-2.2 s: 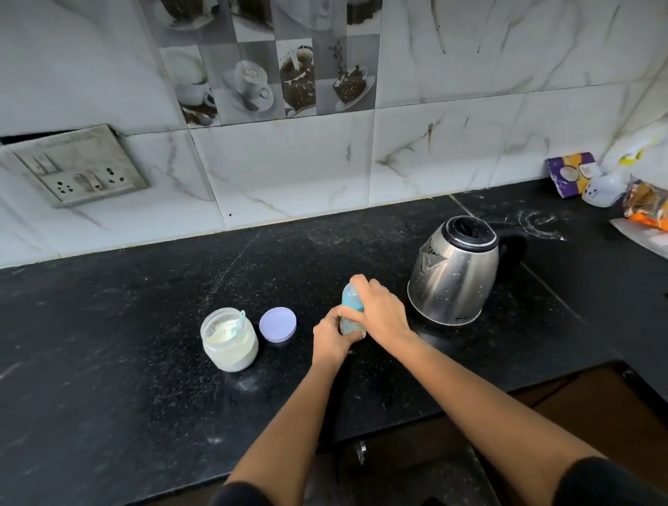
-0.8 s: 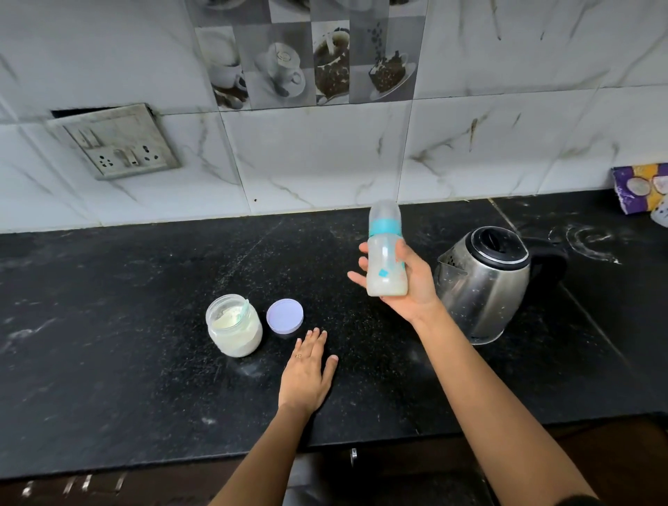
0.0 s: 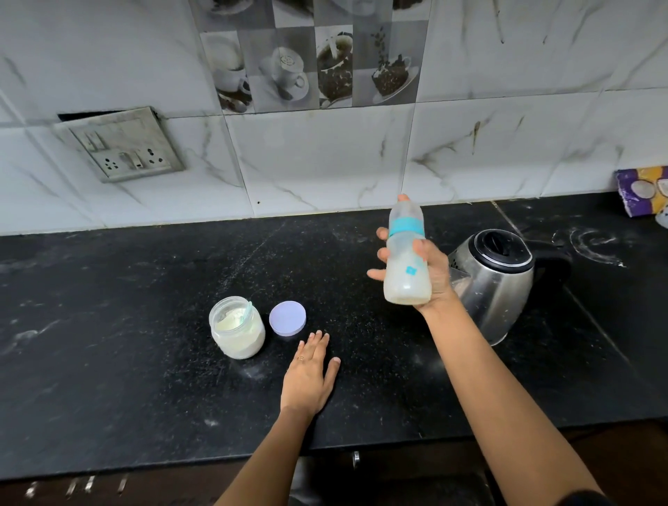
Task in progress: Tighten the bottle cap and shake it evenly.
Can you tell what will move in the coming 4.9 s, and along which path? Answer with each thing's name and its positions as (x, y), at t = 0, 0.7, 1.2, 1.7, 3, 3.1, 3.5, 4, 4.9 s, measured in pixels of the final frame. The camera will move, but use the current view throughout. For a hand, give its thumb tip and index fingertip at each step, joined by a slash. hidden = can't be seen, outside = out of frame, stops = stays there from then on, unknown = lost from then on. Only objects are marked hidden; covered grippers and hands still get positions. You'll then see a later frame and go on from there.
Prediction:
baby bottle with teal collar: (407, 256) (405, 277) (397, 266) (403, 264) (386, 271) (394, 262) (389, 276) (385, 275) (379, 281)
right hand: (407, 242)/(381, 215) (397, 258)/(381, 227) (408, 241)/(385, 231) (414, 227)/(387, 235) (387, 237)/(379, 235) (399, 227)/(391, 228) (383, 252)/(382, 235) (379, 252)/(378, 224) (370, 244)/(372, 229)

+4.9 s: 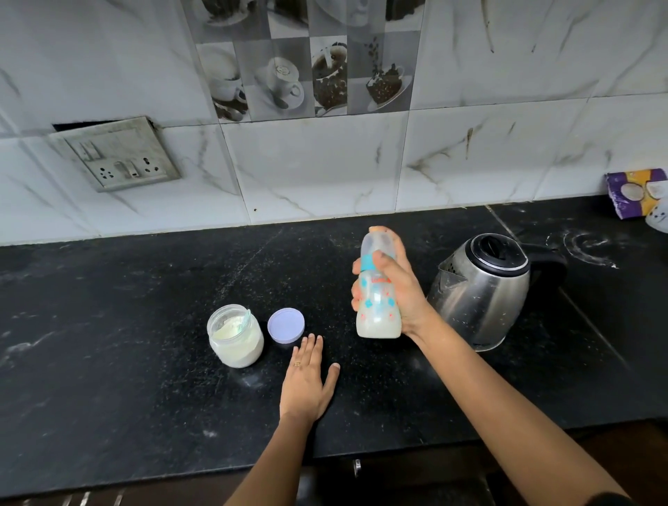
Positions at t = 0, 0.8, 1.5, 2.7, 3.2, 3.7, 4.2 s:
baby bottle with teal collar: (378, 287) (377, 290) (390, 271) (376, 292) (358, 315) (367, 311) (370, 298)
right hand: (368, 250)/(370, 235) (366, 252)/(362, 237) (392, 233)/(387, 229) (379, 256)/(367, 259) (346, 278)/(339, 271) (362, 273)/(350, 269) (370, 264)/(360, 261)

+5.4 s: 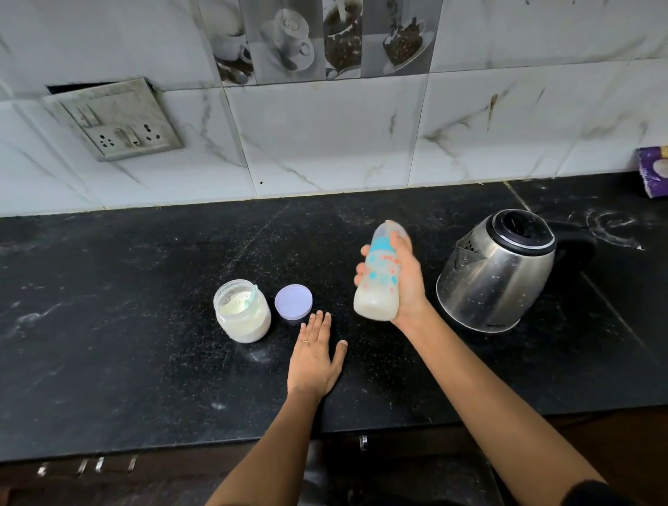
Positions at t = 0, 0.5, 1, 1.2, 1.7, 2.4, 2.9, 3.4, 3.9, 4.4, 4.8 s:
baby bottle with teal collar: (381, 272) (387, 271) (395, 263) (395, 263) (394, 252) (383, 279) (405, 261) (390, 281) (391, 265) (386, 272) (395, 267)
right hand: (383, 234)/(370, 232) (388, 234)/(383, 231) (397, 238)/(369, 235) (395, 222)/(372, 219) (395, 211)/(375, 224) (372, 249)/(356, 245) (408, 225)/(393, 236) (381, 250)/(377, 240) (387, 228)/(381, 230) (382, 238)/(376, 227) (395, 233)/(388, 230)

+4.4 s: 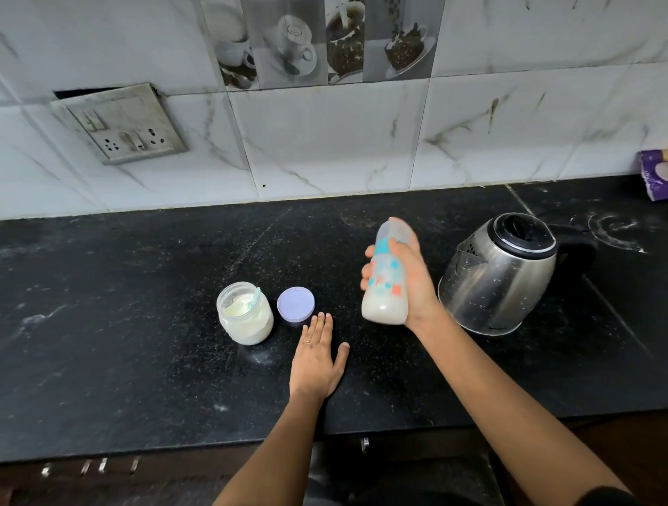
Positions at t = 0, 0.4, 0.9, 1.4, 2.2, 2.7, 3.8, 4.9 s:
baby bottle with teal collar: (387, 274) (397, 269) (384, 291) (400, 271) (390, 288) (395, 283) (393, 274) (388, 289)
right hand: (383, 241)/(378, 230) (396, 236)/(390, 232) (376, 258)/(373, 241) (399, 238)/(390, 237) (379, 253)/(375, 246) (392, 249)/(386, 239) (392, 239)/(381, 240) (380, 254)/(376, 241)

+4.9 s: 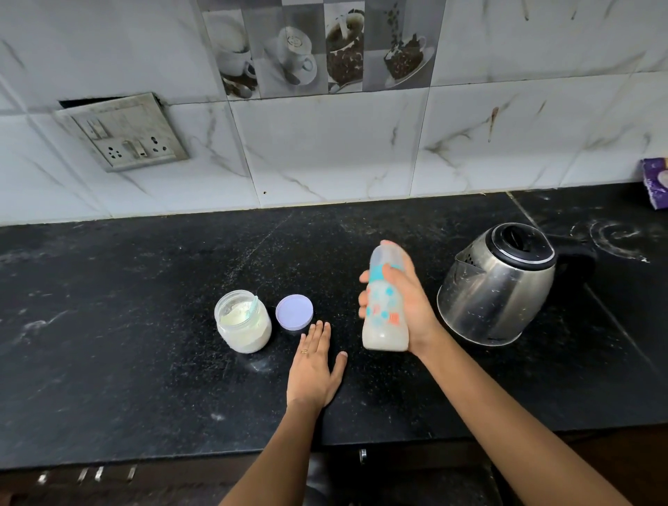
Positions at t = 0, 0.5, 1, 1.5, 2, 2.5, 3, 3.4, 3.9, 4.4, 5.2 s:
baby bottle with teal collar: (385, 299) (388, 291) (380, 305) (388, 292) (371, 297) (381, 273) (393, 267) (390, 277) (398, 263) (393, 279) (388, 291)
right hand: (377, 265)/(374, 251) (380, 256)/(376, 251) (371, 273)/(367, 251) (384, 257)/(382, 250) (363, 264)/(360, 241) (382, 233)/(368, 232) (400, 222)/(380, 221) (393, 243)/(360, 236) (406, 233)/(373, 230) (394, 238)/(370, 243) (384, 252)/(364, 248)

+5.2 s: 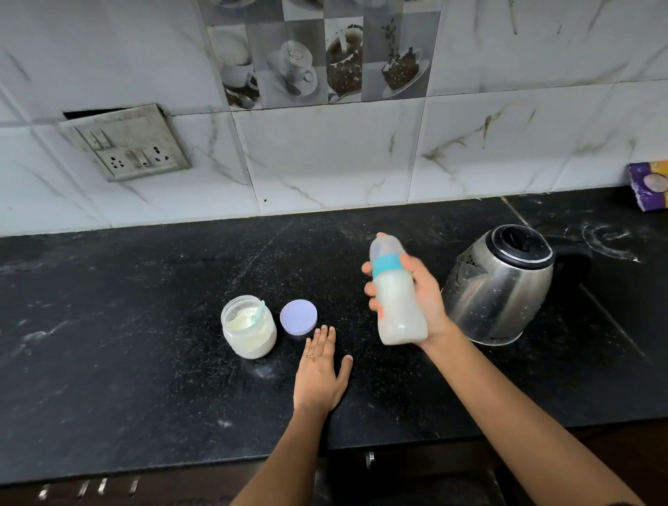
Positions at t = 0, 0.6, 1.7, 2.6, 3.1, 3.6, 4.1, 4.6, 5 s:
baby bottle with teal collar: (395, 291) (386, 291) (383, 297) (379, 285) (380, 278) (379, 283) (386, 285) (400, 303) (383, 288)
right hand: (391, 253)/(370, 250) (383, 254)/(364, 243) (377, 262)/(352, 260) (387, 254)/(363, 257) (386, 240)/(357, 245) (382, 247)/(349, 249) (384, 248)/(348, 249) (388, 253)/(352, 241) (388, 259)/(352, 257)

